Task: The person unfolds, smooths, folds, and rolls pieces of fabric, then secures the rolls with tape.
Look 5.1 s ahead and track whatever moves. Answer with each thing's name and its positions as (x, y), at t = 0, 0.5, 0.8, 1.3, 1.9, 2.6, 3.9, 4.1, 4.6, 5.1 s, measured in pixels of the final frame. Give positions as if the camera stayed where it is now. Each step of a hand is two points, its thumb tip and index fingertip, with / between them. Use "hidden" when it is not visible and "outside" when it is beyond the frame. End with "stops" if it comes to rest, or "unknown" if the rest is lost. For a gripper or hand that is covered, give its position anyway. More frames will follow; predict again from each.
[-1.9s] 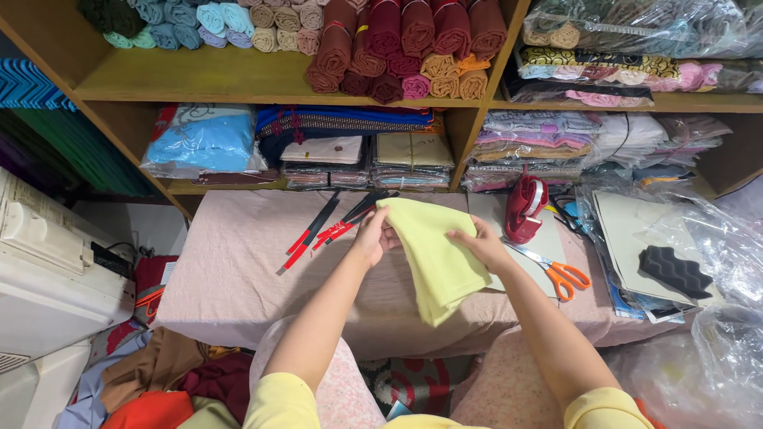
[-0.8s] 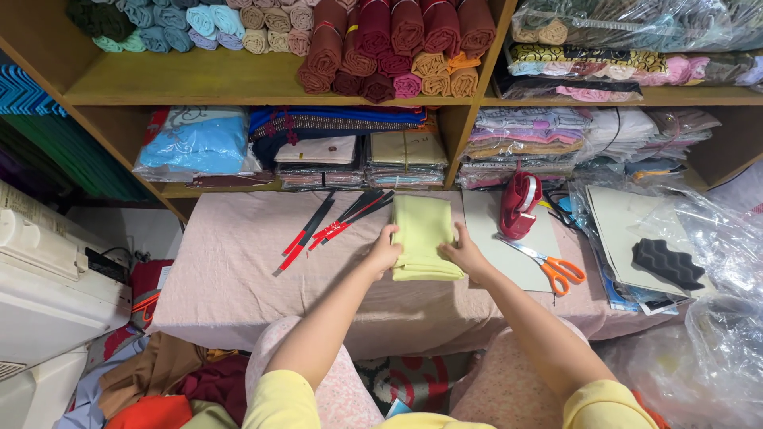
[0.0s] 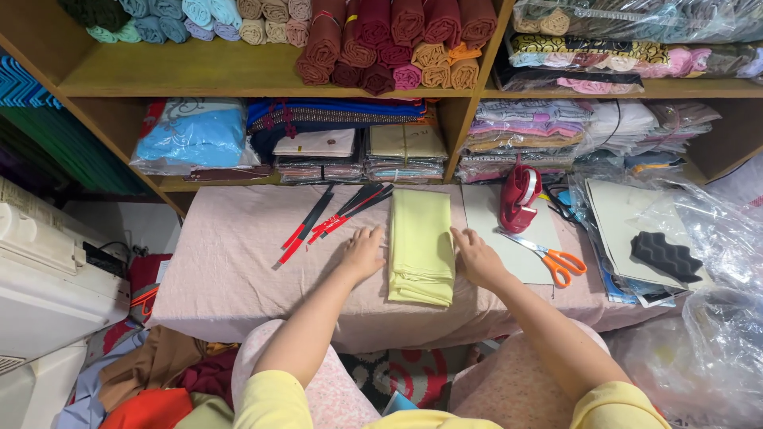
pale yellow fabric: (421, 247) (422, 244) (422, 230) (421, 231) (421, 230) (421, 229) (425, 229) (422, 228) (424, 224) (425, 233)
left hand: (384, 260)/(383, 225) (392, 268)/(411, 254) (401, 257)/(396, 257) (396, 243)/(393, 244) (396, 237)/(390, 242) (427, 268)/(436, 260) (405, 259)/(414, 239) (401, 257)/(410, 238) (415, 260)/(413, 228) (411, 250)/(414, 232)
right hand: (463, 267)/(452, 226) (446, 276)/(434, 258) (452, 263)/(448, 259) (450, 248)/(452, 246) (448, 260)/(453, 262) (452, 261)/(452, 244) (447, 258)/(442, 247) (446, 261)/(441, 243) (448, 249)/(444, 233) (456, 255)/(452, 239)

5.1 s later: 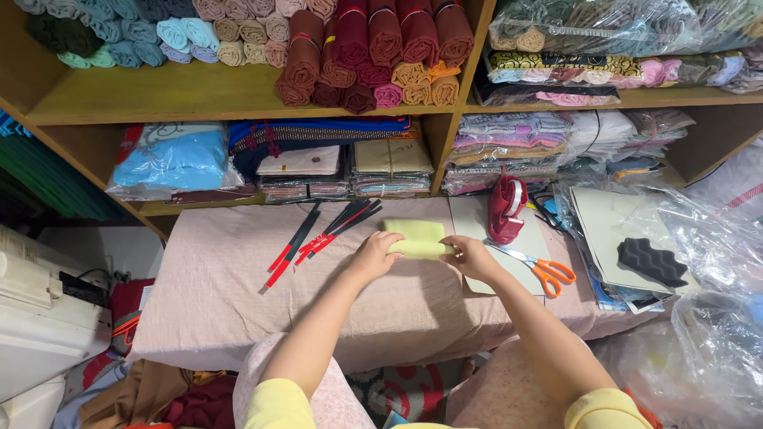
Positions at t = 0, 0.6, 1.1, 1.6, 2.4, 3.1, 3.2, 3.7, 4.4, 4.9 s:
pale yellow fabric: (415, 238) (415, 266) (416, 263) (416, 260) (411, 254) (402, 257) (404, 258) (404, 258) (415, 249) (416, 244)
red and black strip: hidden hidden hidden hidden hidden hidden hidden hidden (370, 218) (400, 260)
left hand: (402, 256)/(404, 238) (399, 276)/(392, 275) (413, 288)/(409, 273) (407, 279)/(406, 269) (403, 243)/(391, 248) (379, 237)/(375, 234) (354, 236)/(350, 229) (338, 233)/(337, 233) (356, 236)/(359, 231) (398, 263)/(406, 250)
right hand: (445, 259)/(442, 244) (444, 264)/(439, 260) (438, 265)/(434, 264) (444, 276)/(431, 258) (429, 246)/(422, 238) (405, 249)/(413, 244) (405, 250)/(415, 244) (403, 253)/(417, 247) (417, 238)/(415, 243) (426, 229)/(430, 232)

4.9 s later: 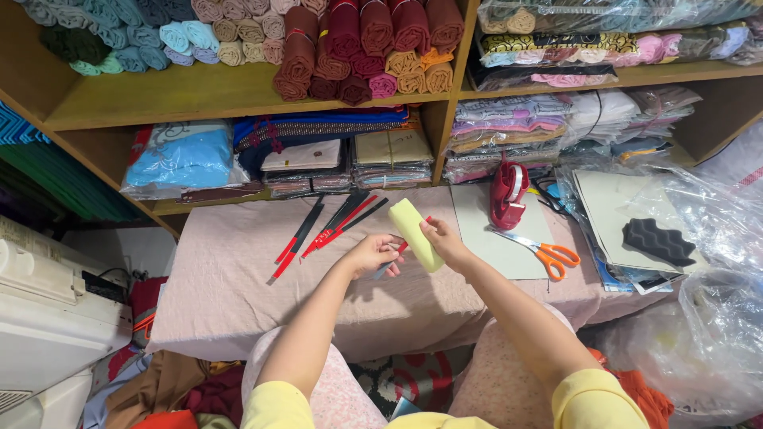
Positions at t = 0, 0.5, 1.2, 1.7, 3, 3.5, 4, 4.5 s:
pale yellow fabric: (416, 235) (416, 232) (411, 236) (407, 233) (394, 226) (414, 227) (418, 242) (415, 258)
red and black strip: (399, 250) (406, 241) (422, 234) (420, 229) (412, 228) hidden hidden hidden
left hand: (397, 253)/(405, 240) (400, 246)/(402, 234) (415, 242)/(403, 242) (413, 231)/(403, 237) (395, 229)/(386, 221) (404, 250)/(398, 224) (413, 274)/(408, 223) (413, 255)/(405, 215)
right hand: (424, 219)/(430, 222) (423, 215)/(418, 233) (416, 224)/(417, 236) (416, 225)/(415, 234) (418, 231)/(413, 241) (406, 245)/(409, 262) (409, 248)/(408, 263) (408, 235)/(409, 251)

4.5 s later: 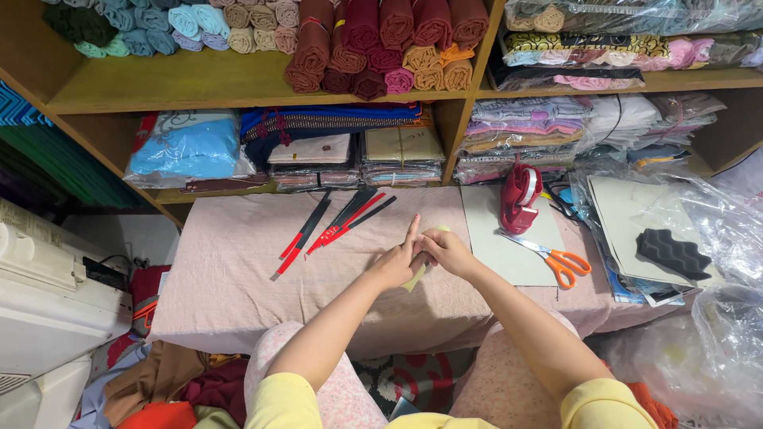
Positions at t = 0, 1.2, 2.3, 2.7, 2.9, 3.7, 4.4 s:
pale yellow fabric: (423, 260) (421, 256) (418, 266) (421, 266) (422, 266) (410, 270) (413, 269)
red and black strip: hidden (415, 254) (413, 264) (415, 264) (415, 266) (406, 269) (408, 269)
left hand: (421, 256)/(415, 216) (413, 264)/(411, 241) (412, 273)/(407, 252) (414, 274)/(412, 255) (413, 276)/(410, 257) stops
right hand: (417, 236)/(418, 253) (414, 245)/(413, 245) (411, 261)/(411, 254) (460, 225)/(464, 210) (516, 207)/(535, 195) (541, 199)/(539, 206) (540, 220)/(540, 219)

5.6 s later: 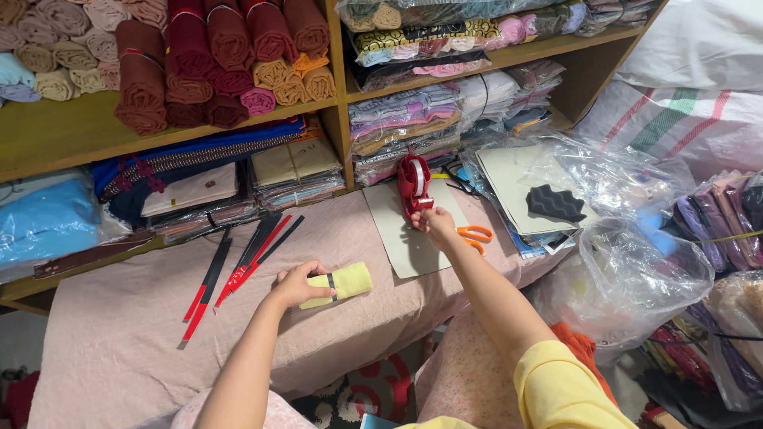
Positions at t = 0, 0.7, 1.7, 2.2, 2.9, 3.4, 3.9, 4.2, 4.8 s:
pale yellow fabric: (335, 286) (336, 280) (327, 288) (328, 280) (320, 223) (305, 232) stops
red and black strip: (331, 286) (331, 281) (328, 285) (329, 277) (322, 224) (306, 230) (308, 240) stops
left hand: (331, 297)/(327, 277) (332, 288)/(327, 271) (330, 295)/(325, 280) (321, 262)/(316, 243) (315, 226)/(312, 217) (293, 232)/(288, 225) (305, 238)/(301, 237) (308, 238)/(302, 238) (310, 242)/(301, 241)
right hand: (423, 213)/(422, 214) (354, 247)/(357, 258) (336, 301)/(314, 247) (327, 287)/(322, 231) (323, 223)/(351, 194) (321, 215)/(327, 197) (323, 230)/(324, 244) (320, 236)/(325, 243) (314, 241)/(327, 241)

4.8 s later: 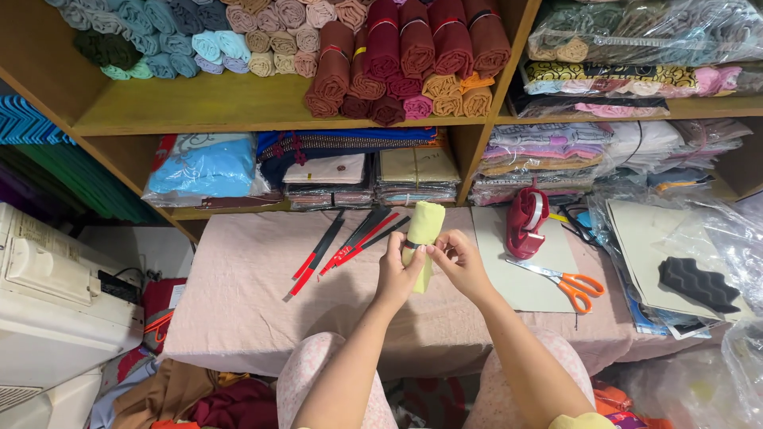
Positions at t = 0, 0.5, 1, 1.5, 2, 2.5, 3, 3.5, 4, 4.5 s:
pale yellow fabric: (422, 242) (431, 236) (407, 242) (413, 246) (417, 249) (416, 256) (410, 250) (408, 268) (398, 270) (376, 258)
red and black strip: (416, 245) (420, 252) (408, 242) (414, 246) (418, 249) (417, 257) (410, 250) (406, 261) (400, 273) (368, 251)
left hand: (423, 247)/(413, 243) (428, 254)/(417, 239) (405, 242)/(398, 238) (409, 244)/(403, 240) (409, 245)/(408, 242) (414, 245)/(414, 236) (416, 242)/(408, 233) (428, 254)/(402, 254) (400, 240)/(383, 228) (334, 229)/(339, 223)
right hand: (426, 247)/(437, 251) (431, 250)/(441, 254) (460, 227)/(436, 241) (437, 243)/(435, 249) (435, 242)/(435, 252) (429, 248)/(429, 256) (428, 245)/(424, 247) (405, 288)/(401, 264) (397, 305)/(395, 280) (393, 295)/(387, 262)

